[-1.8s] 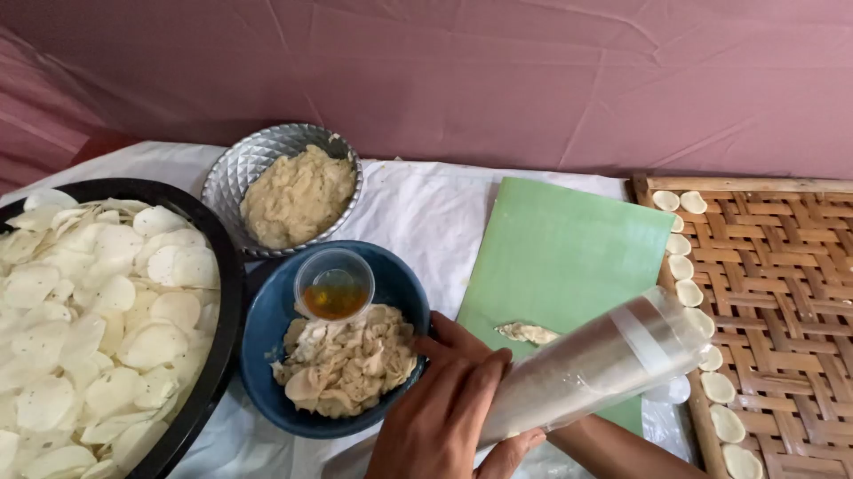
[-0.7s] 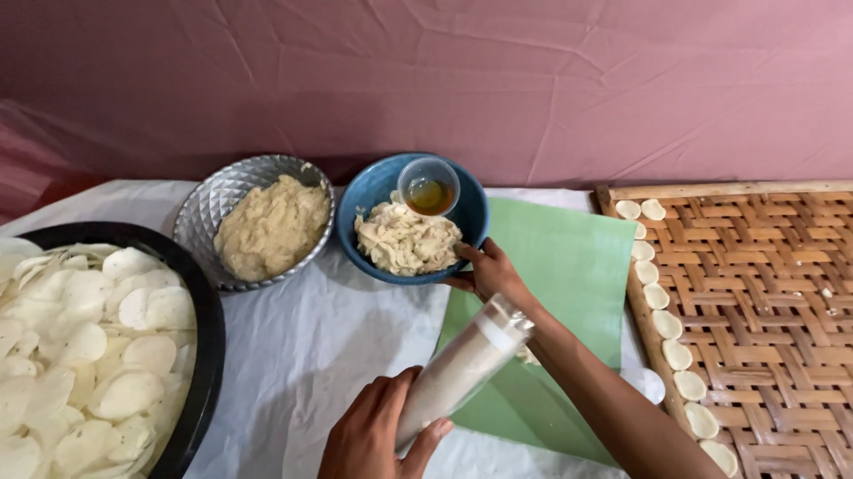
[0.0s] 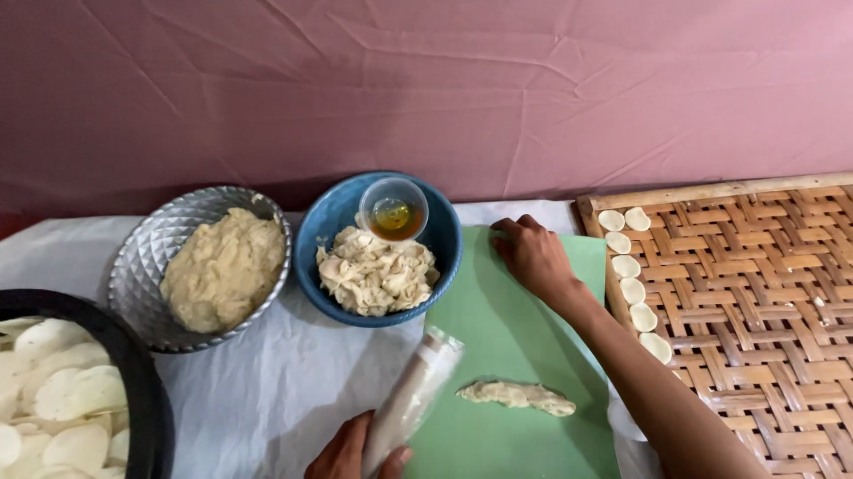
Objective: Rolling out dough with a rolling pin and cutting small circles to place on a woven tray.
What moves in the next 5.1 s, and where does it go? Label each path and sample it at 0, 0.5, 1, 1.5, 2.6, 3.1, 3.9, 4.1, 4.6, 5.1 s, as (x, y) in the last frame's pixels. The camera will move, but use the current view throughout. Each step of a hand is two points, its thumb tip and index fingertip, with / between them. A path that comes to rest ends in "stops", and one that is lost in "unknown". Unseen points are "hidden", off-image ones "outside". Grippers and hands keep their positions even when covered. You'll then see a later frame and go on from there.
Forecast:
plastic-wrapped rolling pin: (386, 436) (350, 452) outside (377, 471) (377, 470) (387, 449) (410, 441) (411, 440) (418, 437) (483, 464)
green plastic mat: (517, 359) (517, 415) (529, 449) (519, 436) stops
piece of dough: (516, 397) (520, 460) outside outside (514, 470) (511, 465) (519, 476) stops
small white round cutter cup: (626, 419) (626, 419) (626, 419) (626, 419) (626, 419) (626, 419) (627, 423) (608, 322) (591, 288) (577, 283)
left hand: (408, 450)/(381, 415) (371, 465)/(346, 428) outside/(394, 440) (422, 477)/(415, 420) outside/(407, 413) outside/(377, 428) (418, 470)/(409, 421) (418, 470)/(409, 419) (421, 468)/(415, 415) outside/(476, 441)
right hand: (496, 239)/(498, 232) (491, 280)/(494, 269) (499, 324)/(494, 287) outside/(526, 471) (511, 472)/(506, 441) (544, 473)/(523, 430) (608, 422)/(613, 383) (594, 321)/(599, 290) (566, 298)/(589, 267) outside/(575, 428)

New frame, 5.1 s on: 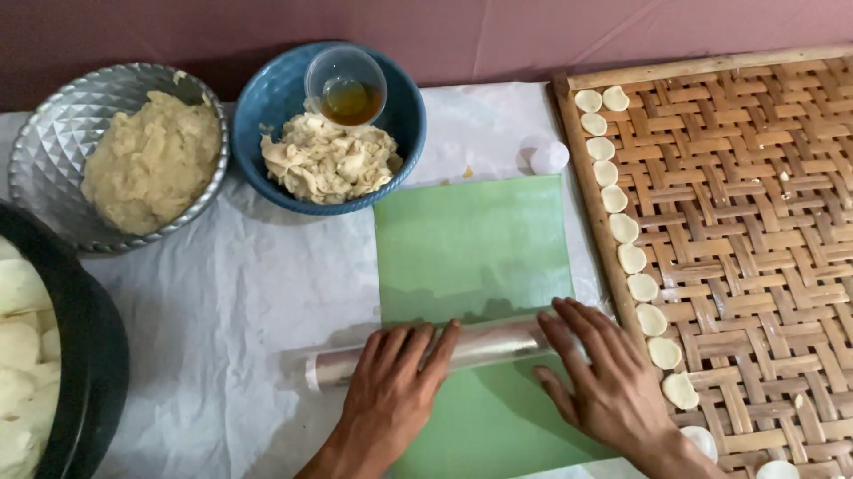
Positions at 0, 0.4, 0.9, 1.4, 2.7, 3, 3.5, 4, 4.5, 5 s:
plastic-wrapped rolling pin: (460, 347) (463, 360) (468, 333) (473, 329) (470, 308) (465, 289) (470, 317) (471, 323) (473, 323) (474, 304)
left hand: (441, 370)/(453, 326) (450, 381)/(431, 339) (436, 309)/(412, 286) (441, 306)/(418, 253) (435, 284)/(414, 248) (440, 249)/(409, 236) (439, 311)/(423, 266) (432, 276)/(407, 239) (443, 296)/(426, 264) (426, 304)/(400, 281)
right hand: (534, 365)/(549, 310) (521, 377)/(538, 330) (527, 305)/(542, 312) (532, 300)/(543, 245) (524, 276)/(542, 224) (515, 243)/(541, 187) (517, 294)/(539, 247) (508, 272)/(531, 215) (533, 283)/(539, 238) (527, 278)/(538, 232)

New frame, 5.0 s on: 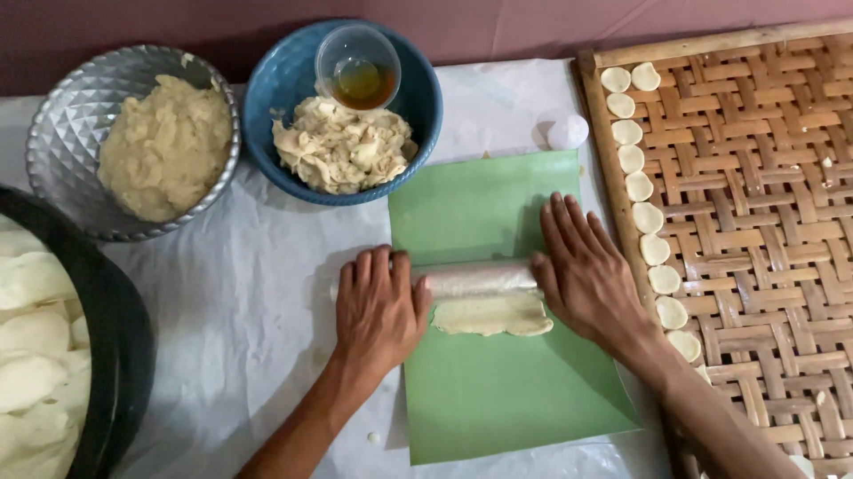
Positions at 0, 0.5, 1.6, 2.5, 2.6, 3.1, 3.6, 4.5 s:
plastic-wrapped rolling pin: (477, 279) (472, 282) (470, 234) (497, 306) (498, 307) (493, 337) stops
left hand: (429, 280)/(402, 257) (428, 291)/(404, 257) (434, 213)/(401, 229) (438, 272)/(418, 279) (439, 289)/(426, 287) (436, 363)/(432, 321) (442, 282)/(418, 243) (440, 314)/(424, 254)
right hand: (532, 253)/(544, 206) (522, 275)/(540, 219) (518, 214)/(530, 175) (549, 273)/(567, 253) (549, 285)/(565, 238) (544, 351)/(559, 305) (542, 284)/(559, 232) (543, 309)/(563, 246)

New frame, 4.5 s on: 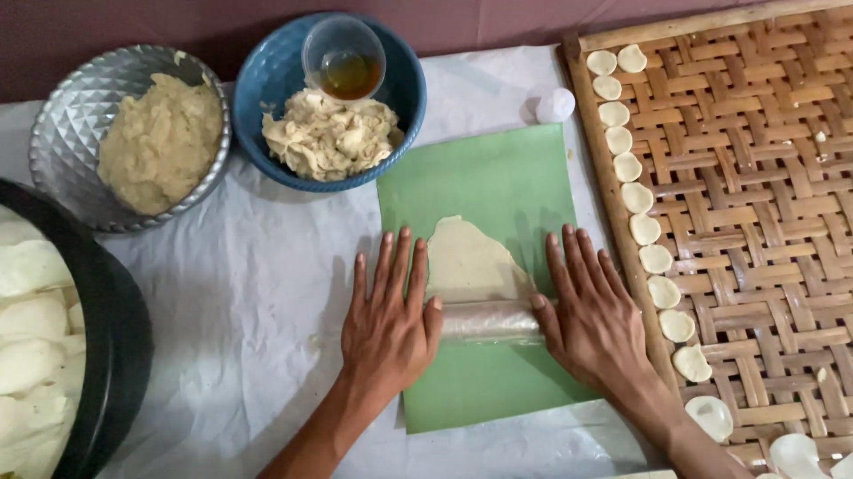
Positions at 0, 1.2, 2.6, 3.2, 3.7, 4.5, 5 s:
plastic-wrapped rolling pin: (488, 321) (487, 295) (482, 232) (481, 246) (480, 201) (473, 194) (451, 254)
left hand: (435, 302)/(418, 242) (445, 322)/(417, 268) (443, 201)/(420, 194) (449, 302)/(422, 244) (451, 220)/(422, 177) (445, 223)/(411, 188) (419, 283)/(399, 242)
right hand: (536, 295)/(555, 233) (534, 304)/(565, 245) (529, 181)/(549, 135) (518, 276)/(545, 218) (511, 182)/(539, 123) (527, 178)/(535, 134) (499, 245)/(515, 196)

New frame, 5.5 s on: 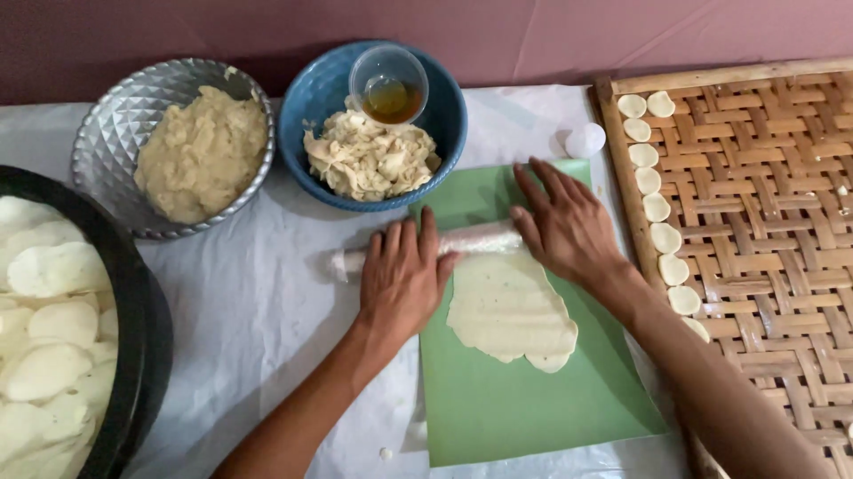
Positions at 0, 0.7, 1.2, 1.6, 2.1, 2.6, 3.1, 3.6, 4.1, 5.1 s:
plastic-wrapped rolling pin: (467, 245) (483, 279) (479, 328) (475, 327) (477, 325) (477, 368) (478, 316) (473, 401) (472, 402) (474, 344)
left hand: (458, 251)/(424, 211) (493, 238)/(464, 223) (491, 352)/(478, 290) (501, 366)/(477, 295) (488, 308)/(475, 254) (484, 375)/(465, 312) (499, 288)/(470, 227) (462, 441)/(474, 401) (441, 432)/(450, 384) (458, 389)/(450, 328)
right hand: (515, 208)/(515, 166) (536, 222)/(547, 179) (543, 343)/(559, 285) (545, 357)/(566, 294) (556, 310)/(563, 251) (533, 375)/(566, 310) (540, 288)/(567, 225) (554, 451)/(554, 394) (560, 420)/(576, 376) (547, 376)/(570, 318)

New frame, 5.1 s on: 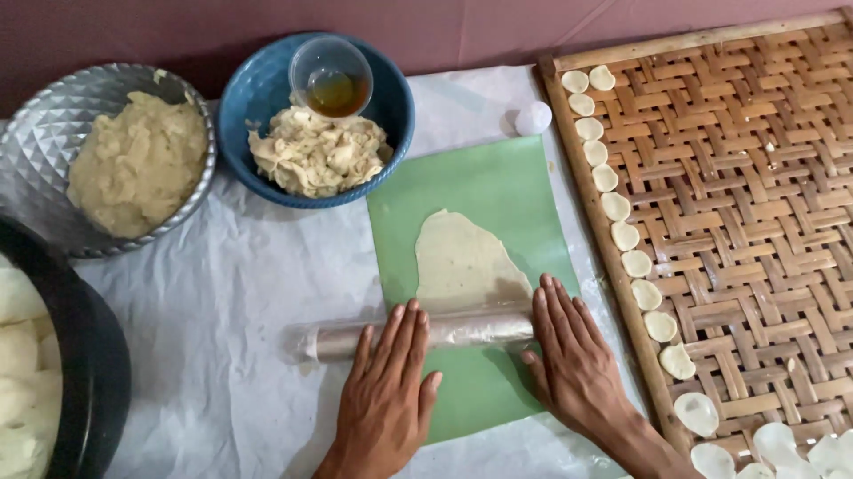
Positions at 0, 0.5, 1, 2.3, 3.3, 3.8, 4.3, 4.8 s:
plastic-wrapped rolling pin: (448, 331) (452, 378) (436, 206) (441, 163) stops
small white round cutter cup: (533, 118) (533, 118) (533, 118) (496, 302) (480, 305) (479, 309) (524, 308) (516, 313)
left hand: (438, 378)/(422, 318) (421, 410)/(397, 356) (395, 259)/(385, 220) (406, 202)/(412, 161) stops
right hand: (523, 352)/(539, 291) (540, 401)/(553, 343) (537, 181)/(560, 135) (498, 328)/(508, 279) (475, 320)/(492, 290) (475, 325)/(481, 286) (517, 328)/(541, 291) (503, 326)/(527, 299)

